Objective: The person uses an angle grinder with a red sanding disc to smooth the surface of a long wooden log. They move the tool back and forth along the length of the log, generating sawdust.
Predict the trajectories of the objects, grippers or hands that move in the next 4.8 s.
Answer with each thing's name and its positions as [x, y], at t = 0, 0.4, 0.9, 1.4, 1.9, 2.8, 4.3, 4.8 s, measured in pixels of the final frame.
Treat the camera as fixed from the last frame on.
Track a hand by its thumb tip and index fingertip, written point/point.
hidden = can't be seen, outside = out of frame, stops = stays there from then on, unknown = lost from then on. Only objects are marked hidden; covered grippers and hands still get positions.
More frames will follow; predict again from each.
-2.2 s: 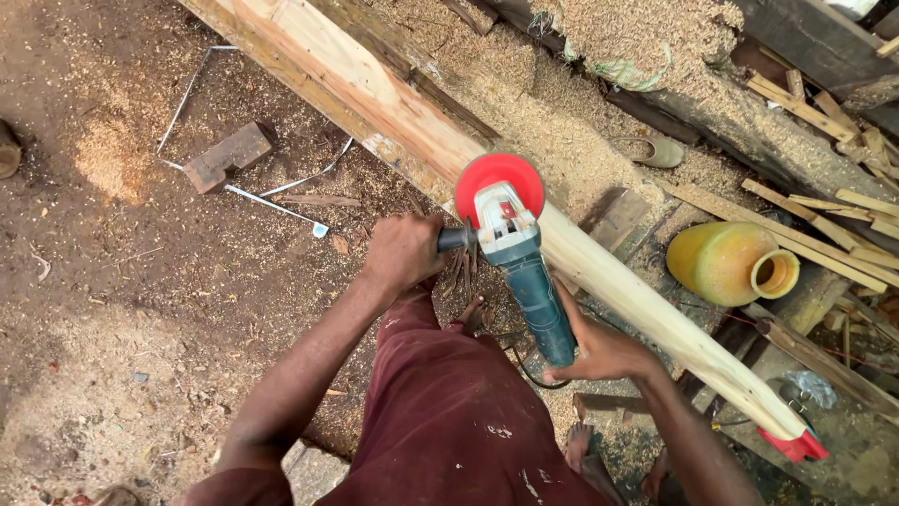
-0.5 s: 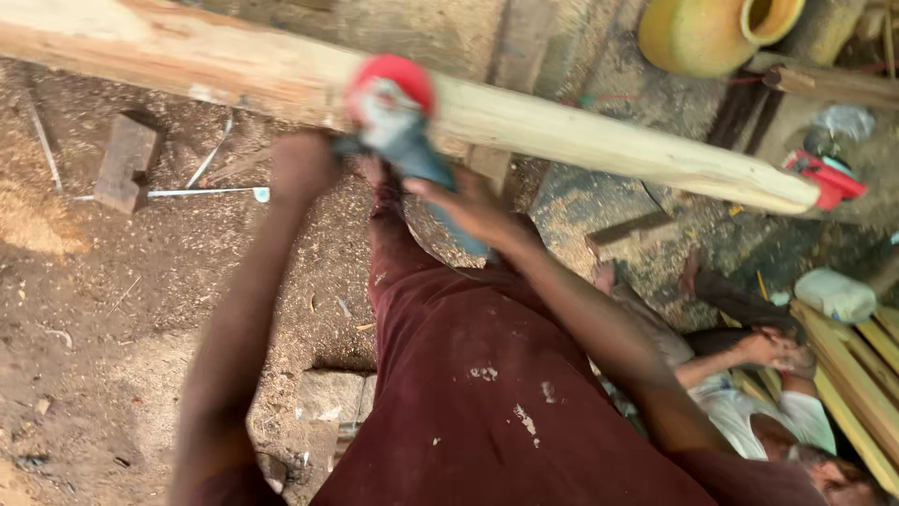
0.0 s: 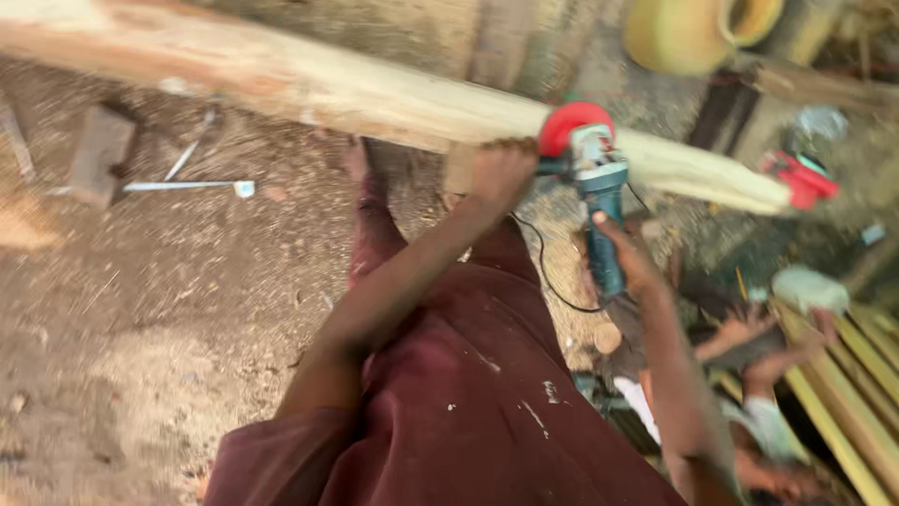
teal angle grinder with red disc: [597, 183] [260, 131] [562, 198] [423, 157] [576, 194] [294, 114] [352, 124] [671, 238]
left hand: [518, 166]/[518, 160] [211, 155]/[209, 164] [486, 201]/[480, 203] [335, 162]/[336, 170] [502, 187]/[496, 182] [226, 129]/[224, 139] [277, 145]/[257, 142] [598, 204]/[603, 202]
right hand: [593, 218]/[585, 223] [273, 176]/[305, 170] [559, 235]/[556, 229] [446, 195]/[435, 183] [585, 234]/[584, 230] [293, 151]/[321, 155] [393, 172]/[398, 195] [673, 261]/[653, 269]

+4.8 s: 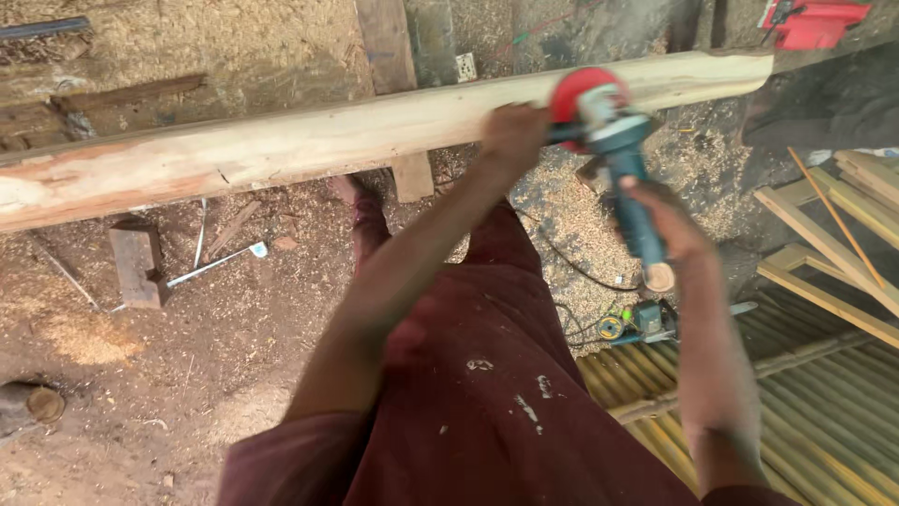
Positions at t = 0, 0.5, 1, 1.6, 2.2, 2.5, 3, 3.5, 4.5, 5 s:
teal angle grinder with red disc: [618, 146] [354, 164] [564, 152] [379, 181] [614, 141] [676, 164] [344, 177] [461, 153] [638, 161] [323, 190]
left hand: [531, 136]/[536, 132] [289, 194]/[284, 198] [478, 162]/[479, 157] [306, 201]/[308, 199] [521, 148]/[517, 139] [580, 145]/[581, 142] [280, 206]/[271, 207] [374, 175]/[366, 173] [545, 161]/[549, 157] [269, 214]/[260, 227]
right hand: [615, 177]/[609, 187] [376, 206]/[386, 193] [576, 193]/[571, 192] [401, 217]/[405, 214] [632, 184]/[628, 183] [674, 195]/[662, 201] [372, 221]/[380, 223] [477, 184]/[480, 198] [647, 191]/[636, 195] [379, 238]/[382, 217]

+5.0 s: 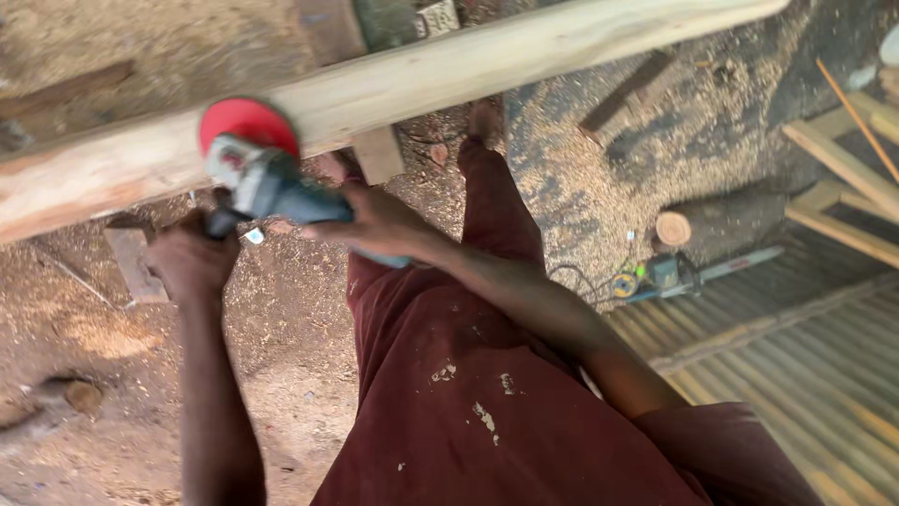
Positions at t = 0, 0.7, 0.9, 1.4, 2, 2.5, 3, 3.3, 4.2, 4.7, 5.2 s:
teal angle grinder with red disc: [275, 186] [646, 120] [400, 146] [494, 111] [551, 107] [530, 136] [626, 115] [349, 161] [540, 127] [596, 112] [760, 129]
left hand: [230, 211]/[223, 224] [538, 123]/[539, 120] [320, 174]/[305, 172] [394, 130]/[383, 126] [454, 133]/[449, 127] [441, 149]/[440, 143] [522, 131]/[518, 127] [297, 184]/[280, 184] [452, 148]/[441, 138] [494, 123]/[489, 121] [542, 97]/[522, 58]
right hand: [321, 236]/[333, 211] [642, 162]/[633, 159] [431, 190]/[424, 182] [523, 156]/[513, 156] [571, 158]/[563, 153] [571, 174]/[553, 157] [642, 160]/[621, 149] [416, 200]/[421, 184] [583, 161]/[568, 138] [619, 154]/[603, 148] [727, 180]/[722, 176]

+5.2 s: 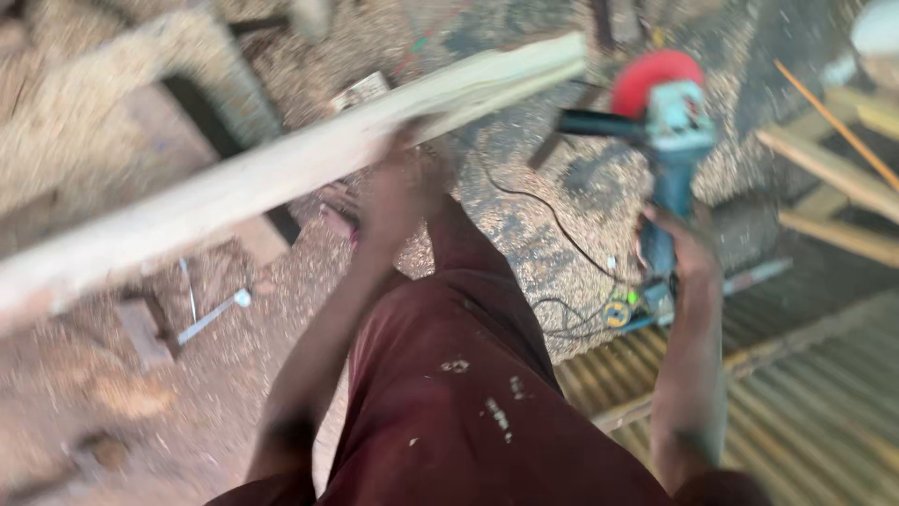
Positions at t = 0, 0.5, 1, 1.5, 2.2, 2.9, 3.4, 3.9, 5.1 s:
teal angle grinder with red disc: [674, 152] [739, 217] [670, 231] [263, 261] [119, 293] [182, 269] [167, 249] [346, 161] [525, 106]
long pale wooden log: [211, 200] [201, 196] [192, 221] [228, 192] stops
left hand: [423, 169]/[390, 139] [139, 211]/[157, 193] [145, 201]/[189, 230] [220, 334]/[169, 315] [111, 321]/[115, 327] [182, 296]/[189, 292] [164, 282]/[162, 265] [304, 177]/[307, 170] [445, 119]/[449, 118]
right hand: [648, 210]/[649, 203] [709, 260]/[704, 249] [627, 290]/[628, 278] [300, 302]/[312, 286] [134, 333]/[158, 316] [198, 320]/[228, 295] [163, 298]/[198, 269] [348, 205]/[387, 203] [518, 167]/[536, 166]

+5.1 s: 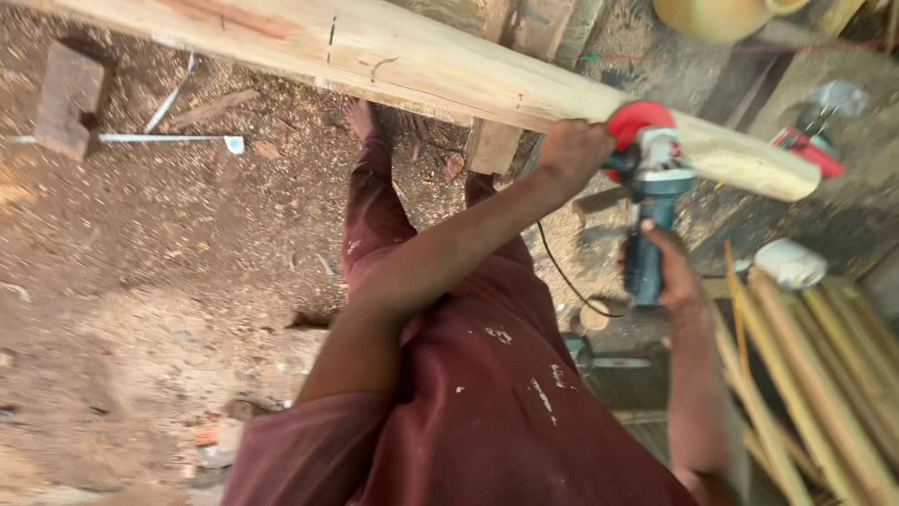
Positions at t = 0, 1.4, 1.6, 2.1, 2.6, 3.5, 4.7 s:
teal angle grinder with red disc: [657, 191] [511, 155] [544, 160] [271, 18] [669, 208] [590, 177] [624, 199]
left hand: [582, 153]/[584, 155] [425, 157]/[422, 156] [462, 150]/[466, 148] [141, 27]/[131, 18] [610, 199]/[601, 179] [503, 137]/[504, 134] [534, 148]/[552, 126]
right hand: [641, 223]/[625, 228] [502, 194]/[510, 197] [537, 195]/[536, 198] [288, 71]/[298, 89] [662, 236]/[641, 240] [606, 221]/[586, 226] [646, 228]/[617, 227]

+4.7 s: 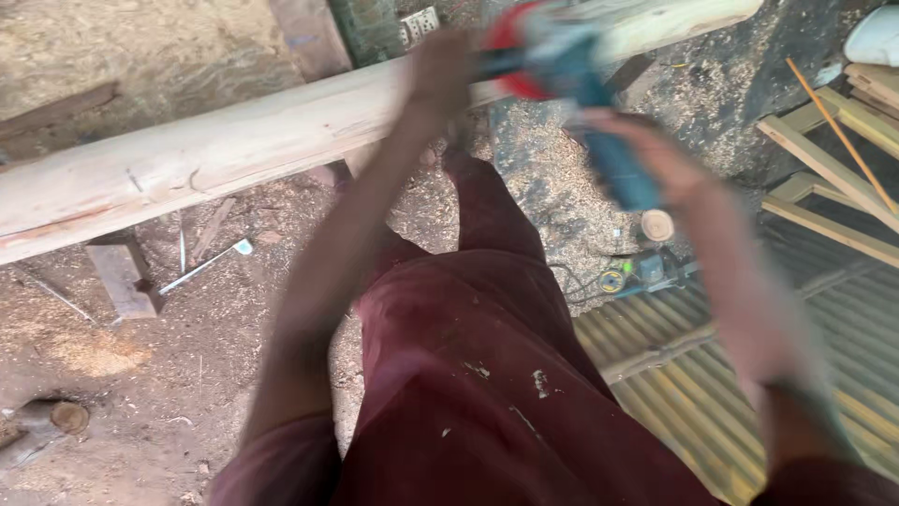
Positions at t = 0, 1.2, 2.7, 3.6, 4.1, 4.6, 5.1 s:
teal angle grinder with red disc: [582, 87] [692, 78] [643, 110] [716, 69] [323, 77] [735, 61] [462, 105]
left hand: [464, 85]/[469, 48] [570, 72]/[576, 57] [524, 119]/[534, 106] [601, 66]/[600, 55] [221, 116]/[207, 111] [610, 58]/[611, 35] [348, 110]/[342, 108]
right hand: [595, 123]/[582, 129] [709, 128]/[693, 135] [647, 166]/[640, 159] [749, 101]/[721, 126] [396, 133]/[382, 136] [759, 100]/[726, 121] [517, 144]/[485, 150]

